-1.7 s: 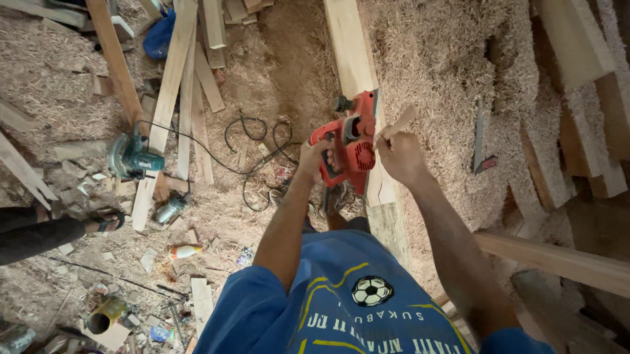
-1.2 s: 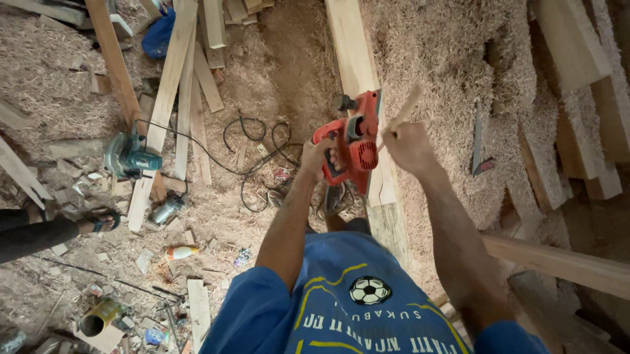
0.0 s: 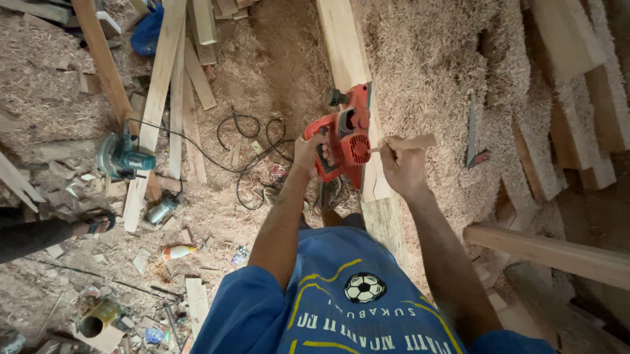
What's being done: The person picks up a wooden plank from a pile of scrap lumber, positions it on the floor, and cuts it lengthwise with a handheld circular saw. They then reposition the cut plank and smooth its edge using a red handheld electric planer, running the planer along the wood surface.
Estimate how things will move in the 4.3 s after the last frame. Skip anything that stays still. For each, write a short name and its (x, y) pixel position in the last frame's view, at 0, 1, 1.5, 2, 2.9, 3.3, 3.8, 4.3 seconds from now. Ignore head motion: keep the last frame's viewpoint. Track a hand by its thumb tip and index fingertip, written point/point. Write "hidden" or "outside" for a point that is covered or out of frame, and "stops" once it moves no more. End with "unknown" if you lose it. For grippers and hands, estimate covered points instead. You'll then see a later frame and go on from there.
thin wooden stick: (403, 145) (417, 105) (410, 119) (403, 110) (390, 92) (397, 103) (386, 101) (383, 105)
right hand: (382, 144)/(381, 148) (396, 124)/(393, 131) (389, 124)/(387, 127) (384, 118)/(382, 127) (375, 109)/(376, 116) (381, 110)/(380, 121) (373, 111)/(374, 119) (381, 103)/(384, 114)

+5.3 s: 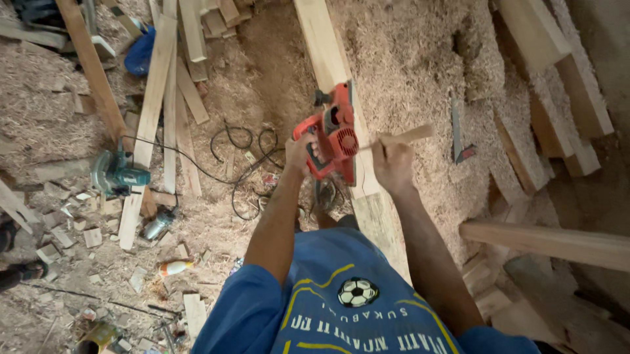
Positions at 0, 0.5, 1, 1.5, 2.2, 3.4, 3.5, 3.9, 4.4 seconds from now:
thin wooden stick: (397, 140) (382, 115) (383, 124) (375, 118) (387, 132) (399, 133) (392, 125) (398, 125) (407, 224)
left hand: (315, 137)/(312, 140) (317, 135)/(315, 137) (316, 135)/(315, 138) (320, 136)/(319, 137) (319, 137)/(318, 137) (320, 138)/(319, 136) (321, 138)/(319, 138) (321, 136)/(320, 134) (348, 134)/(324, 118)
right hand: (372, 138)/(371, 147) (367, 126)/(368, 136) (365, 135)/(365, 141) (361, 132)/(360, 139) (368, 138)/(369, 144) (380, 136)/(379, 140) (377, 133)/(378, 140) (380, 136)/(380, 143) (396, 228)/(399, 231)

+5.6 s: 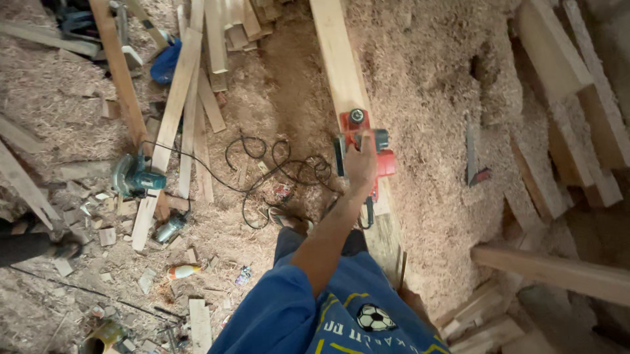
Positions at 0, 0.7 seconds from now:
thin wooden stick: (402, 278) (387, 266)

